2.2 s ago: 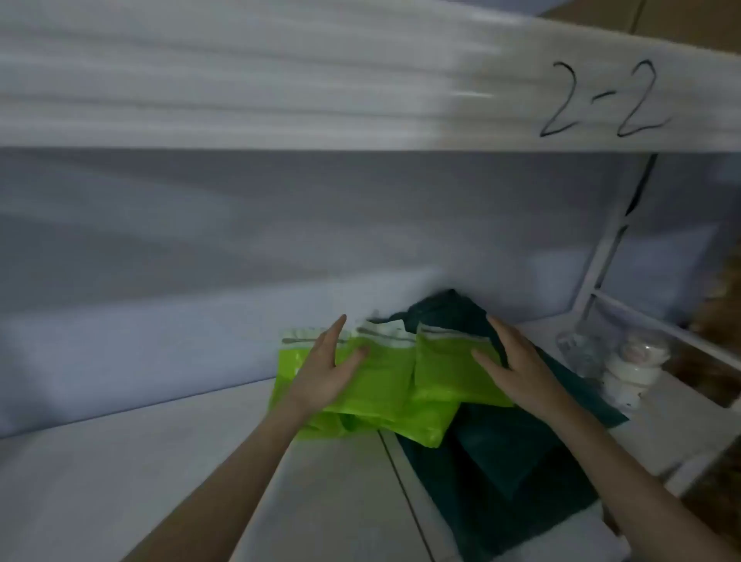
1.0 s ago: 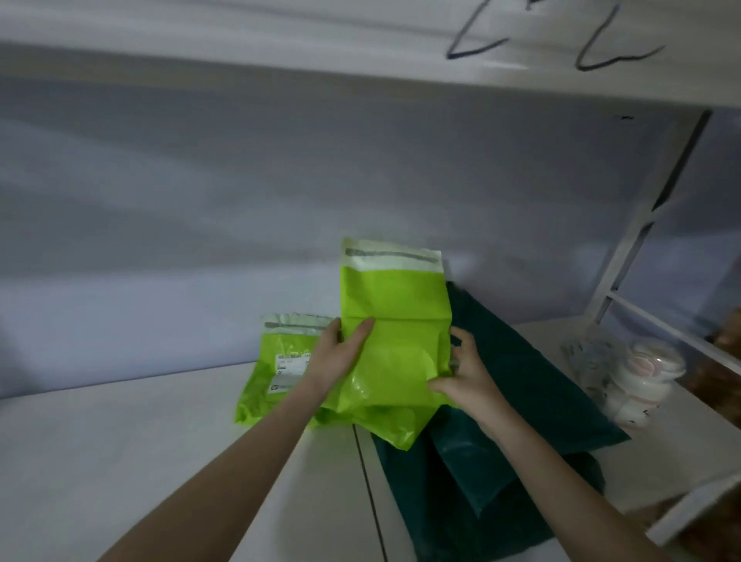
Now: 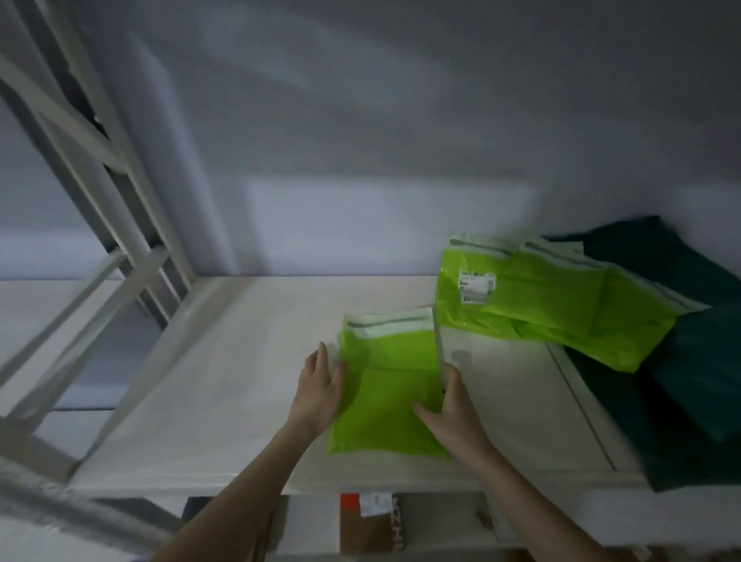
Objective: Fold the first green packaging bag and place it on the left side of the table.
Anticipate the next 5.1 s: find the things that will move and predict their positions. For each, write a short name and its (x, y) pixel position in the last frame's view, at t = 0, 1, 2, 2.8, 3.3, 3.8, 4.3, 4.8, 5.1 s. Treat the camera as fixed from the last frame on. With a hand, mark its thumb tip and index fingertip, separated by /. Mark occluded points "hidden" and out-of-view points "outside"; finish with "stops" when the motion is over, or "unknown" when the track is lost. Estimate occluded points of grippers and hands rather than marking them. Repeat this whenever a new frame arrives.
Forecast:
lime green mailer bag: (389, 385) (386, 375) (389, 393) (393, 391) (381, 396) (377, 360) (389, 355) (391, 370) (392, 372)
left hand: (344, 360)/(323, 345) (379, 405)/(378, 366) (380, 353)/(380, 324) (360, 348)/(332, 322) (352, 336)/(351, 336) (352, 313)/(351, 309) (323, 299)/(351, 317) (357, 353)/(358, 335) (358, 355)/(358, 336)
right hand: (410, 404)/(437, 366) (385, 409)/(392, 370) (388, 353)/(392, 324) (430, 351)/(443, 322) (421, 345)/(423, 344) (419, 331)/(418, 334) (443, 323)/(426, 324) (424, 357)/(425, 331) (424, 344)/(445, 347)

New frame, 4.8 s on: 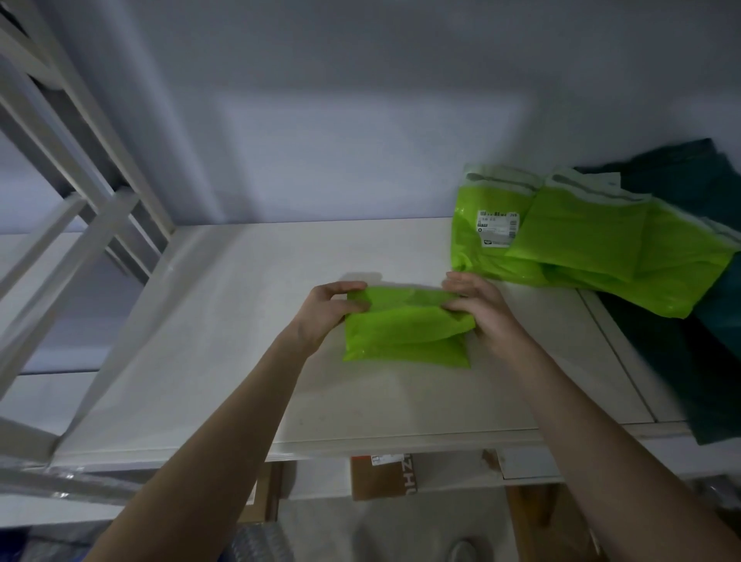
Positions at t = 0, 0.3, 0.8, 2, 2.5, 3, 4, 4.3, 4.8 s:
left hand: (368, 307)/(368, 287) (369, 310)/(368, 288) (357, 307)/(339, 296) (359, 385)/(359, 344) (363, 386)/(366, 342) (378, 388)/(368, 351) (380, 387)/(369, 347) (379, 369)/(371, 341) (405, 320)/(404, 293)
right hand: (443, 309)/(443, 280) (445, 295)/(467, 298) (446, 330)/(460, 306) (367, 380)/(369, 349) (374, 378)/(376, 349) (410, 386)/(414, 350) (449, 389)/(471, 368) (467, 379)/(488, 357) (413, 324)/(413, 315)

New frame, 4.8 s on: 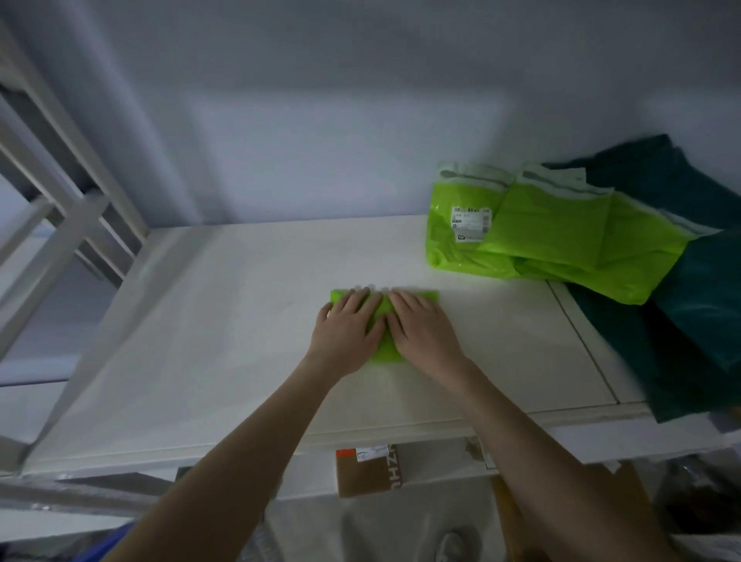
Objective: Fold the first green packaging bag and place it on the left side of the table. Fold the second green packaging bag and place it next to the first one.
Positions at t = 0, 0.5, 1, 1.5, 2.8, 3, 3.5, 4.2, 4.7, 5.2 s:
lime green mailer bag: (384, 323) (386, 324) (385, 339) (361, 314) (223, 307) (224, 306) (180, 307) stops
left hand: (381, 314)/(380, 288) (386, 315)/(359, 277) (343, 323)/(303, 303) (334, 319)/(278, 301) (143, 316)/(139, 283) (158, 311)/(139, 268) (308, 245)/(292, 191) (521, 236)/(500, 202) (526, 242)/(496, 224) (548, 220)/(506, 193)
right hand: (389, 318)/(390, 310) (387, 314)/(402, 283) (400, 328)/(420, 307) (364, 318)/(384, 296) (169, 321)/(199, 295) (174, 307)/(203, 275) (352, 241)/(363, 217) (598, 239)/(607, 218) (590, 234)/(602, 218) (602, 233)/(630, 194)

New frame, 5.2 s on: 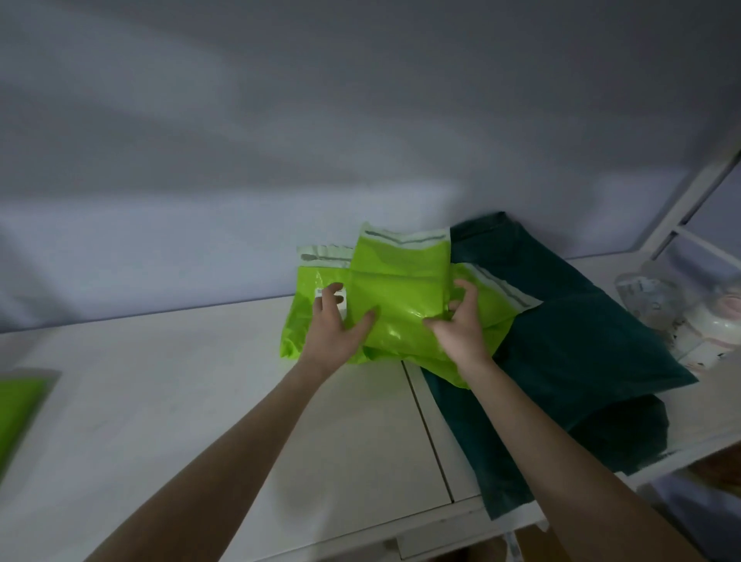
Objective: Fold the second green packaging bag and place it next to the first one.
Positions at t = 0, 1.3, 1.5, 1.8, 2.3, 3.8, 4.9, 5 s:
lime green mailer bag: (399, 295) (249, 407) (233, 433) (232, 433) (234, 426) (249, 439) (230, 437) (230, 436)
left hand: (375, 310)/(341, 283) (204, 430)/(167, 388) (182, 456)/(138, 409) (166, 457)/(161, 419) (195, 475)/(206, 440) (208, 402)/(211, 368) (147, 446)/(142, 382) (151, 446)/(147, 382)
right hand: (426, 320)/(448, 280) (257, 418)/(276, 394) (238, 438)/(271, 396) (238, 437)/(261, 407) (200, 474)/(224, 443) (208, 408)/(219, 365) (226, 457)/(236, 414) (214, 486)/(232, 435)

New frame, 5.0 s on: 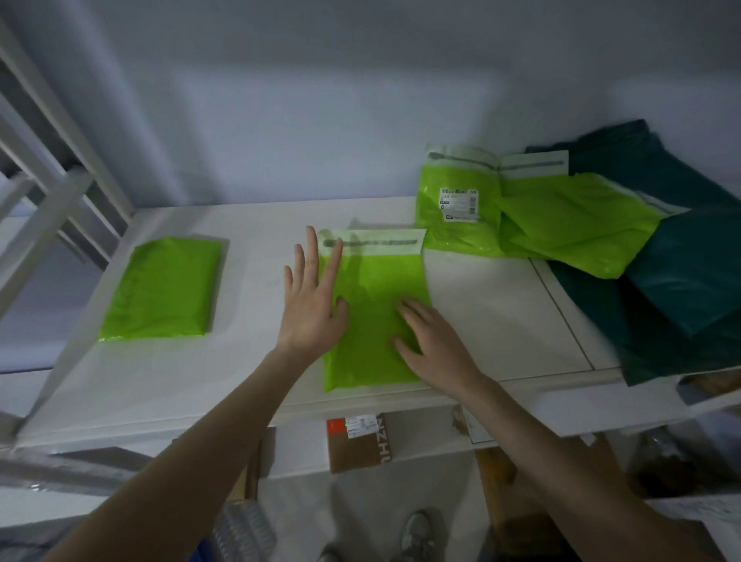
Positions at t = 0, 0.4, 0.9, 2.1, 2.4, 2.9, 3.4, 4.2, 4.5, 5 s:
lime green mailer bag: (374, 308) (376, 309) (376, 309) (379, 291) (387, 277) (392, 283) (395, 306) (387, 307) stops
left hand: (337, 296)/(334, 242) (375, 347)/(371, 315) (371, 338)/(347, 288) (324, 282)/(327, 283) (335, 270)/(340, 267) (337, 256)/(350, 272) (344, 285)/(341, 267) (341, 293)/(327, 282) (340, 291)/(334, 282) (339, 298)/(345, 292)
right hand: (390, 333)/(395, 299) (381, 349)/(387, 314) (380, 332)/(401, 290) (422, 282)/(426, 276) (436, 275)/(434, 272) (448, 258)/(431, 270) (434, 275)/(430, 279) (418, 311)/(441, 286) (418, 312)/(442, 287) (417, 317)/(436, 290)

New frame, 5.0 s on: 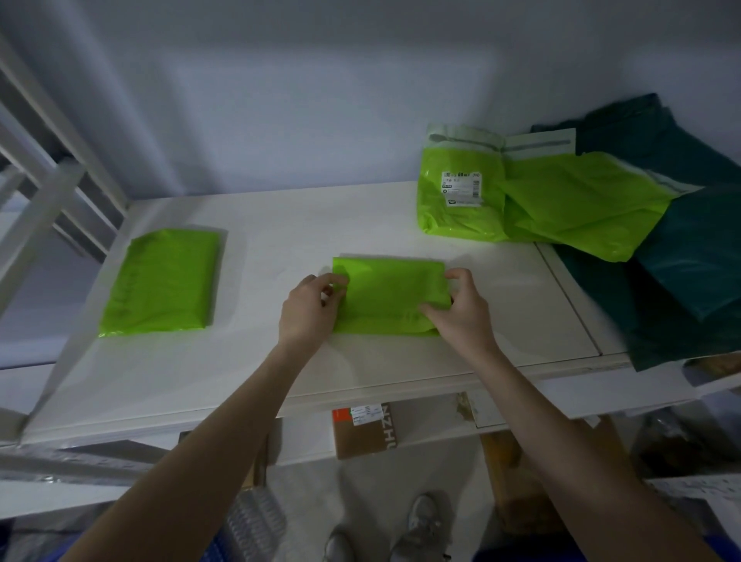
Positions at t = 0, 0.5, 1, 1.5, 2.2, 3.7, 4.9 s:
left hand: (341, 288)/(346, 281) (337, 294)/(340, 278) (378, 291)/(377, 265) (383, 295)/(375, 264) (328, 303)/(342, 278) (368, 342)/(360, 323) (396, 330)/(381, 318)
right hand: (420, 306)/(439, 278) (423, 311)/(440, 287) (382, 282)/(384, 278) (390, 293)/(408, 261) (391, 288)/(394, 273) (409, 332)/(419, 315) (435, 335)/(446, 318)

